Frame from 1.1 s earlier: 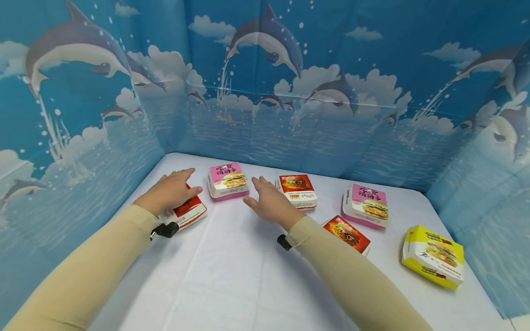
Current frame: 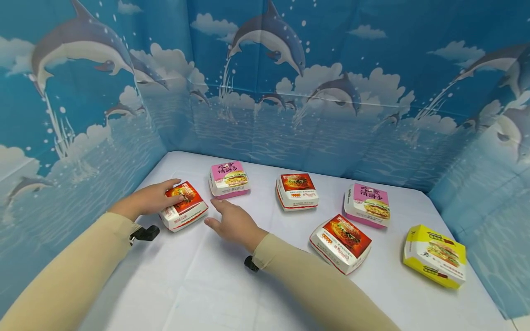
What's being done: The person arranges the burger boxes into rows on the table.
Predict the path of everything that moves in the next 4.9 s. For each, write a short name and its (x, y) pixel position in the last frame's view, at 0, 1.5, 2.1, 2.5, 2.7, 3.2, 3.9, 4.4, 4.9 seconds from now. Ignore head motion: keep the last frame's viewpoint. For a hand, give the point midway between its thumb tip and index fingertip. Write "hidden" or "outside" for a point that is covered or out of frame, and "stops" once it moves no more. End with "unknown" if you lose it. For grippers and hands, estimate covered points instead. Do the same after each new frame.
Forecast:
red and white burger box: (183, 206) (189, 212) (196, 211) (201, 213) (205, 213) (217, 215) (228, 220) stops
left hand: (191, 189) (195, 195) (200, 196) (204, 197) (207, 198) (219, 202) (230, 207) stops
right hand: (216, 211) (210, 214) (217, 209) (224, 209) (228, 209) (239, 211) (250, 215) stops

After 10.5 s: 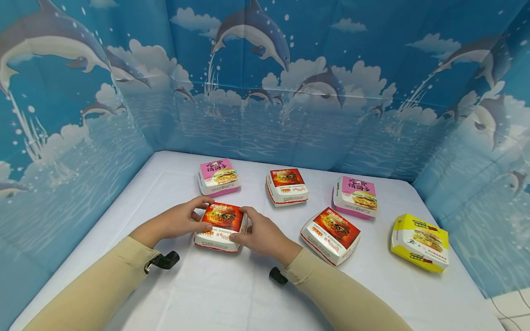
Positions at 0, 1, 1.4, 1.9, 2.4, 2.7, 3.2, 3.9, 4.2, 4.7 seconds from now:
pink burger box: (219, 177) (219, 177) (219, 177) (219, 177) (220, 178) (220, 178) (221, 178) (226, 175) (228, 175) (231, 177)
left hand: (223, 214) (209, 186) (208, 177) (214, 172) (217, 172) (217, 172) (218, 174) (224, 172) (226, 172) (229, 174)
right hand: (243, 223) (255, 194) (256, 183) (252, 176) (245, 174) (244, 174) (242, 175) (247, 175) (250, 175) (252, 177)

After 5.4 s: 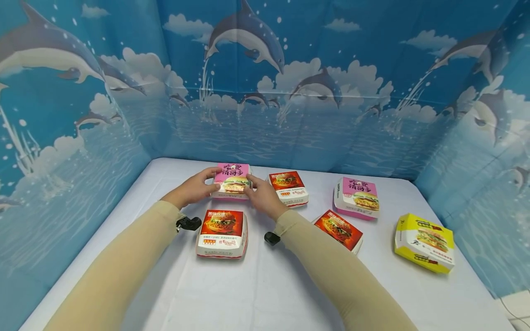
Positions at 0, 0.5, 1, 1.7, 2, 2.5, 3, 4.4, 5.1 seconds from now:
left hand: (230, 176) (233, 177) (234, 181) (233, 183) stops
right hand: (253, 181) (256, 182) (257, 186) (256, 188) stops

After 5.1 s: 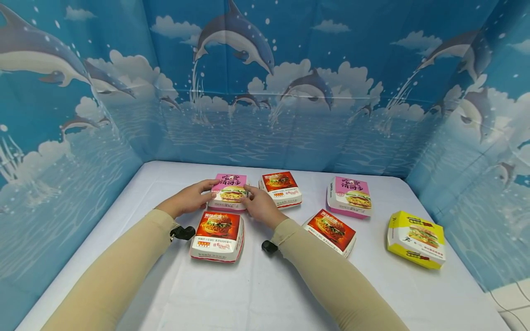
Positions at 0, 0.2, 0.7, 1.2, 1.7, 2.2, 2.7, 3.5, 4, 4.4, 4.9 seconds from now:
left hand: (227, 188) (227, 188) (227, 188) (226, 187) (226, 187) (225, 185) (227, 178) (249, 170) (268, 170) (275, 175) (278, 178)
right hand: (250, 192) (250, 192) (249, 191) (249, 191) (250, 191) (250, 192) (254, 189) (288, 168) (298, 172) stops

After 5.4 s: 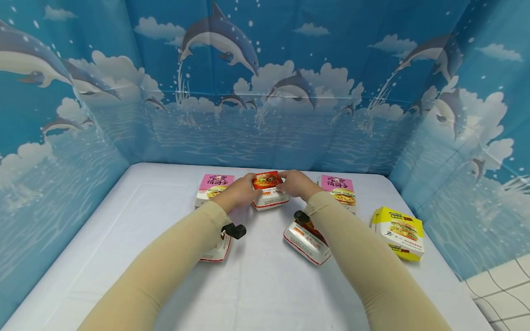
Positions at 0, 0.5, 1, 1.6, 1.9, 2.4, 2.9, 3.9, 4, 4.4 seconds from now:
right hand: (285, 182) (284, 186) (284, 186) (287, 185) (290, 186) (291, 189) (290, 192) stops

